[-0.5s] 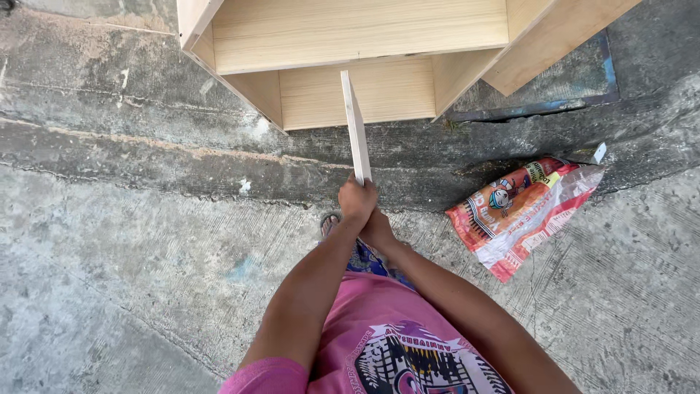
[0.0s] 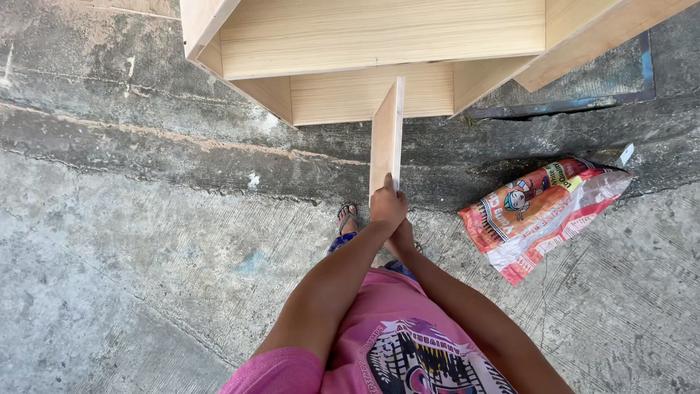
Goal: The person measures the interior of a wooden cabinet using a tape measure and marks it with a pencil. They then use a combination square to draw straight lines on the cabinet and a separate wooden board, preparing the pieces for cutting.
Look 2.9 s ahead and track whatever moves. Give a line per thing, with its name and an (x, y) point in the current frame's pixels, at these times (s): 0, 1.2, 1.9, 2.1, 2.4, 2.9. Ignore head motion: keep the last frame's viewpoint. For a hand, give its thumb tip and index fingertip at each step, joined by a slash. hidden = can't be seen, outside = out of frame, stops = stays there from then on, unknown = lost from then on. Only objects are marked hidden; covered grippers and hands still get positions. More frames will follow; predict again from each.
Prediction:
small plywood board: (387, 140) (381, 127) (377, 121) (376, 119) (377, 134) (375, 131)
left hand: (401, 193)/(389, 176) (390, 183)/(378, 168) (386, 174)/(377, 157) (386, 172)/(376, 155) (395, 175)/(380, 159) (387, 170)/(377, 160)
right hand: (368, 241)/(375, 220) (379, 218)/(377, 208) (374, 208)/(376, 189) (375, 206)/(380, 184) (377, 209)/(389, 185) (370, 203)/(384, 181)

